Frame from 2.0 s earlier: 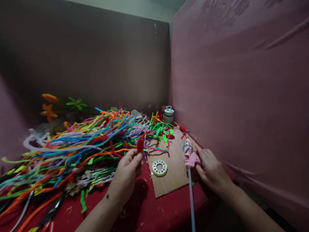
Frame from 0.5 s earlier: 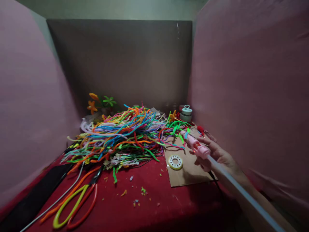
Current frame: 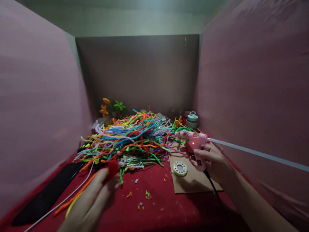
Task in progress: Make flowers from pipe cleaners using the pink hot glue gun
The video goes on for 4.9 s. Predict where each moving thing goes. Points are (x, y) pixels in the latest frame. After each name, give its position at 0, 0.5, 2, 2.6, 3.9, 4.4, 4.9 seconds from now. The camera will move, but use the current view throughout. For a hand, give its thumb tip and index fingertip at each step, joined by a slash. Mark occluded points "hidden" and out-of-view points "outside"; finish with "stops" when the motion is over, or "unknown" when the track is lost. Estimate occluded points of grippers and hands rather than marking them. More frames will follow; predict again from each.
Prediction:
pink hot glue gun: (195, 143) (184, 130) (180, 147) stops
red pipe cleaner petal: (113, 168) (152, 132) (154, 143) stops
left hand: (110, 198)/(111, 186) (154, 134)/(153, 137) (156, 146)/(154, 149) stops
right hand: (194, 151)/(188, 147) (182, 137)/(179, 141) (179, 153)/(175, 158) (179, 153)/(177, 161) (179, 155)/(180, 165) (179, 154)/(179, 162) (180, 154)/(180, 164)

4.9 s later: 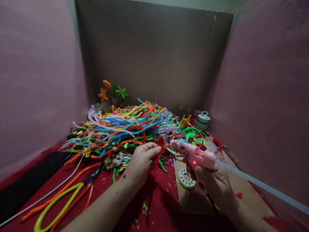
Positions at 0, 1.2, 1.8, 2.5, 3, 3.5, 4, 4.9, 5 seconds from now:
right hand: (195, 166)/(192, 177) (193, 168)/(189, 178) (193, 169)/(190, 177) (193, 170)/(189, 178) (193, 169)/(187, 174) (191, 170)/(194, 185) (190, 171)/(190, 177) (191, 169)/(190, 181) (191, 169)/(190, 180)

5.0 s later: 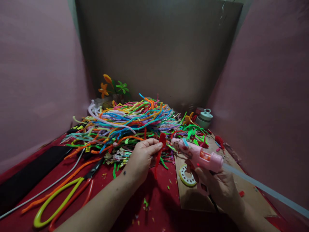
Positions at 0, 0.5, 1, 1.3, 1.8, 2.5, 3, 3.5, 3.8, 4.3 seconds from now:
right hand: (194, 166)/(192, 178) (195, 165)/(190, 170) (193, 169)/(193, 179) (193, 169)/(193, 177) (192, 167)/(195, 181) (191, 168)/(195, 181) (192, 167)/(190, 174) (191, 169)/(195, 183) (191, 169)/(194, 183) (192, 168)/(192, 179)

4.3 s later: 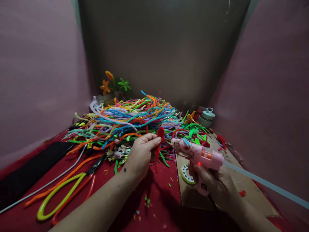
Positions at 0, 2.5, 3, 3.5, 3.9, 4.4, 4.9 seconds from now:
pink hot glue gun: (201, 157) hidden hidden hidden (211, 131) (202, 147) (201, 149)
red pipe cleaner petal: (161, 135) hidden hidden (199, 142) (160, 119) (166, 132) (166, 134)

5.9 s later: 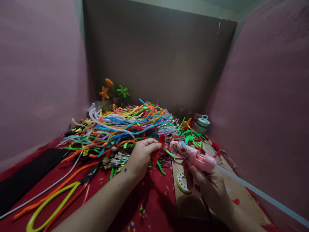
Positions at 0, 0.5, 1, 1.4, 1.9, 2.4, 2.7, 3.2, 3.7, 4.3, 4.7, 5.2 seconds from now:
pink hot glue gun: (195, 159) (196, 159) (195, 162) (195, 159) (193, 163) (192, 165) (190, 165) (191, 165) (190, 166) (189, 167) (195, 166) (218, 164)
right hand: (189, 166)/(188, 179) (189, 167)/(190, 184) (188, 168)/(188, 182) (188, 167)/(186, 177) (188, 170)/(187, 181) (187, 173)/(185, 185) (188, 174)/(186, 185) (188, 172)/(185, 181) (188, 174)/(189, 191) (187, 174)/(185, 184) (190, 171)/(187, 182) (214, 167)/(213, 162)

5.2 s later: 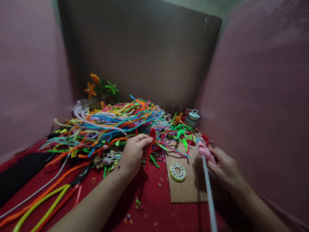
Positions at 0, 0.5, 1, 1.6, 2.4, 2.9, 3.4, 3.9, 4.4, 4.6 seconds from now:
pink hot glue gun: (204, 152) (210, 162) stops
red pipe cleaner petal: (153, 136) (153, 137) (154, 139) (155, 139) (157, 140) (160, 144) stops
red pipe cleaner petal: (192, 143) (192, 143) (188, 138) (196, 120) (168, 141) (168, 143) (168, 144) stops
left hand: (154, 139)/(151, 144) (155, 139)/(151, 144) (156, 141)/(152, 146) (156, 141)/(152, 146) (161, 143)/(157, 146) (162, 148)/(158, 154) stops
right hand: (202, 156)/(202, 152) (211, 164)/(210, 160) (188, 141)/(188, 142) (200, 122)/(198, 123) (167, 145)/(167, 140) (168, 145)/(167, 142) (170, 148)/(166, 142) stops

